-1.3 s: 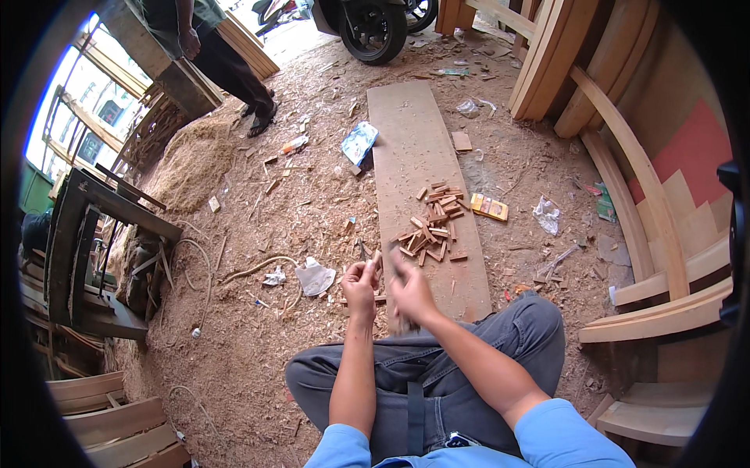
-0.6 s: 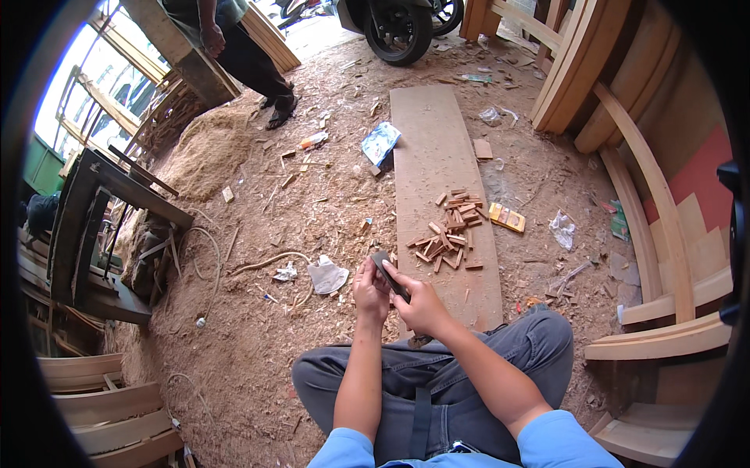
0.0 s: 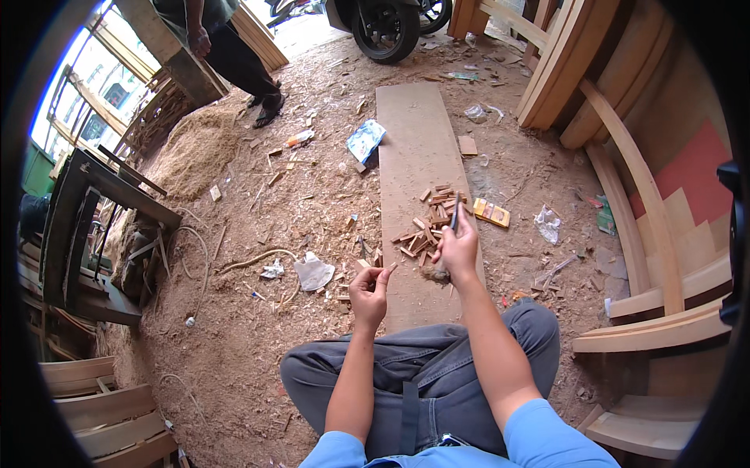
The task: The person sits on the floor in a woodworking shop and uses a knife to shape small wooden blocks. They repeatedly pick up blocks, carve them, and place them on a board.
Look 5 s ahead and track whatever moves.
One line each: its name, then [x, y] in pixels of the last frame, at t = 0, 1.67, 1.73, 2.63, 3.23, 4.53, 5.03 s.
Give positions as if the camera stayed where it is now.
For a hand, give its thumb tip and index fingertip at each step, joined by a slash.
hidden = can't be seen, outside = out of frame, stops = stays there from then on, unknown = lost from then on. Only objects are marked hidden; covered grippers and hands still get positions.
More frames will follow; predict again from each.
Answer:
dark flat-bladed carving knife: [452, 232] [416, 257] [414, 260] [412, 298] [410, 280] [443, 253] [398, 288]
small wooden block: [390, 268] [365, 262] [365, 261] [376, 262] [356, 252] [402, 268] [370, 261]
left hand: [385, 268]/[388, 274] [352, 260]/[368, 262] [354, 259]/[370, 261] [364, 256]/[381, 265] [350, 250]/[364, 255] [390, 267]/[393, 269] [364, 258]/[367, 256]
right hand: [447, 227]/[466, 202] [408, 260]/[411, 222] [404, 268]/[403, 229] [412, 302]/[401, 281] [414, 285]/[411, 260] [430, 251]/[436, 222] [393, 290]/[386, 256]

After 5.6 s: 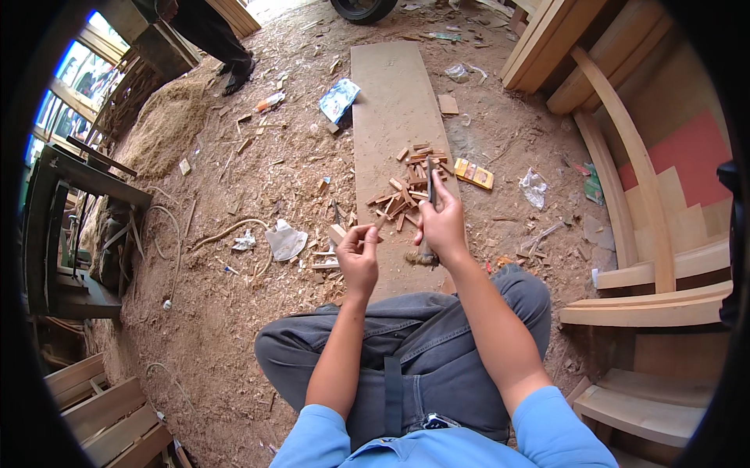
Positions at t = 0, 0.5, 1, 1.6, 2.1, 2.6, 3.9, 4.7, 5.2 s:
dark flat-bladed carving knife: [430, 205] [375, 254] [375, 256] [397, 226] [372, 256] [457, 195] [430, 207] [407, 225] [410, 218]
small wooden block: [380, 223] [346, 213] [346, 215] [347, 215] [341, 227] [368, 220] [362, 225] [370, 244] [375, 237]
left hand: [373, 230]/[377, 229] [339, 220]/[342, 219] [342, 223]/[345, 221] [341, 221]/[346, 220] [337, 222]/[341, 219] [358, 227]/[365, 224] [353, 226]/[367, 226] [356, 240]/[375, 252] [367, 239]/[374, 231]
right hand: [418, 204]/[429, 174] [371, 259]/[362, 223] [372, 263]/[362, 229] [390, 229]/[396, 194] [370, 259]/[356, 223] [447, 190]/[465, 164] [422, 205]/[435, 169] [378, 241]/[415, 178] [378, 234]/[417, 176]

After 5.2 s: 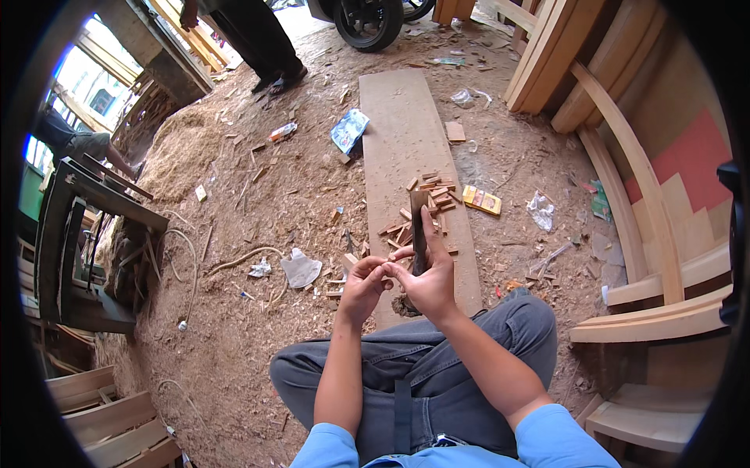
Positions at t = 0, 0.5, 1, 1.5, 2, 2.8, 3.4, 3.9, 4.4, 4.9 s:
dark flat-bladed carving knife: [418, 249] [418, 249] [414, 252] [386, 286] [391, 278] [384, 291] [415, 260] [391, 286] [421, 253] [390, 286]
small wooden block: [386, 267] [388, 263] [374, 252] [353, 257] [360, 251] [348, 253] [363, 248] [353, 253] [369, 246] [356, 246]
left hand: [378, 269]/[385, 261] [383, 267]/[386, 258] [366, 257]/[381, 255] [345, 256]/[358, 251] [361, 261]/[372, 262] [344, 256]/[358, 251] [357, 255]/[370, 258] [352, 251]/[361, 254] [365, 255]/[375, 257] [354, 252]/[365, 253]
right hand: [388, 264]/[424, 208] [387, 266]/[423, 209] [397, 255]/[411, 213] [388, 296]/[366, 254] [393, 268]/[378, 223] [384, 301]/[362, 260] [411, 272]/[403, 228] [390, 294]/[372, 257] [416, 259]/[414, 217] [392, 293]/[375, 260]

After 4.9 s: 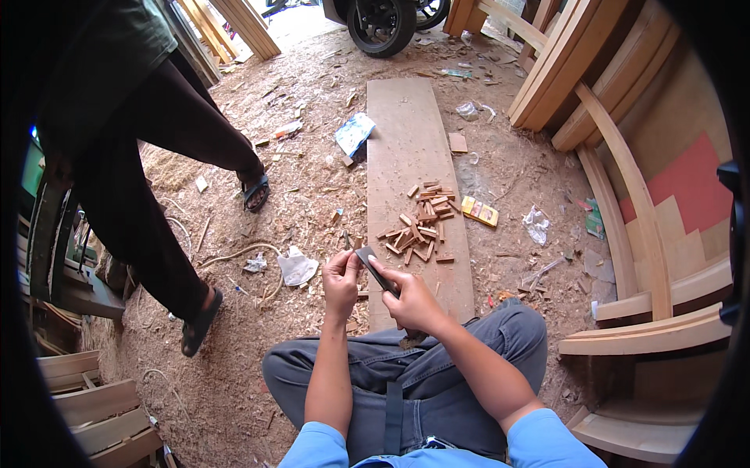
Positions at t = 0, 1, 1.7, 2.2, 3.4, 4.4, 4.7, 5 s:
dark flat-bladed carving knife: [388, 288] [405, 263] [427, 247] [412, 259] [420, 249] [409, 261] [427, 248] [425, 250]
small wooden block: [356, 247] [364, 246] [399, 261] [372, 245] [369, 246] [367, 247] [393, 256] [387, 257]
left hand: [354, 253]/[365, 255] [366, 254]/[369, 250] [393, 267]/[393, 256] [367, 257]/[370, 250] [366, 257]/[366, 249] [368, 257]/[361, 248] [396, 269]/[390, 255] [386, 263]/[375, 247]
right hand: [389, 296]/[374, 262] [390, 268]/[400, 227] [406, 252]/[434, 209] [395, 266]/[406, 225] [408, 252]/[418, 217] [392, 267]/[411, 228] [405, 249]/[435, 217] [403, 251]/[429, 220]

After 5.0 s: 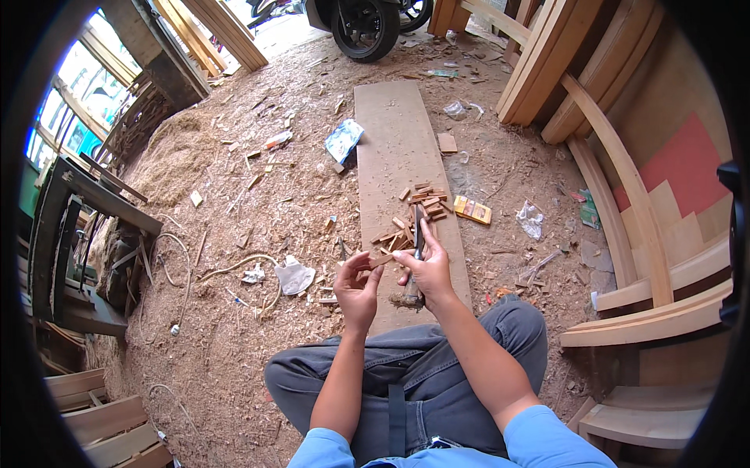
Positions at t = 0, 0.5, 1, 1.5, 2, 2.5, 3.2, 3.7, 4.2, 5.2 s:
dark flat-bladed carving knife: [418, 252] [405, 265] [385, 277] [379, 288] [379, 288] [380, 287] [383, 290] [380, 285] [387, 289] [382, 285]
small wooden block: [381, 261] [367, 256] [344, 247] [351, 246] [352, 244] [352, 258] [348, 250] [344, 250] [351, 247] [351, 258]
left hand: [380, 267]/[368, 252] [366, 261]/[376, 257] [347, 257]/[352, 250] [350, 259]/[348, 250] [348, 258]/[347, 248] [350, 262]/[351, 254] [350, 262]/[350, 258] [342, 262]/[343, 258] [353, 260]/[352, 258] [344, 254]/[349, 255]
right hand: [396, 254]/[421, 222] [383, 266]/[413, 234] [370, 283]/[377, 242] [369, 293]/[364, 257] [369, 293]/[365, 258] [369, 292]/[365, 257] [377, 294]/[364, 264] [376, 293]/[363, 258] [384, 294]/[370, 262] [377, 292]/[365, 259]

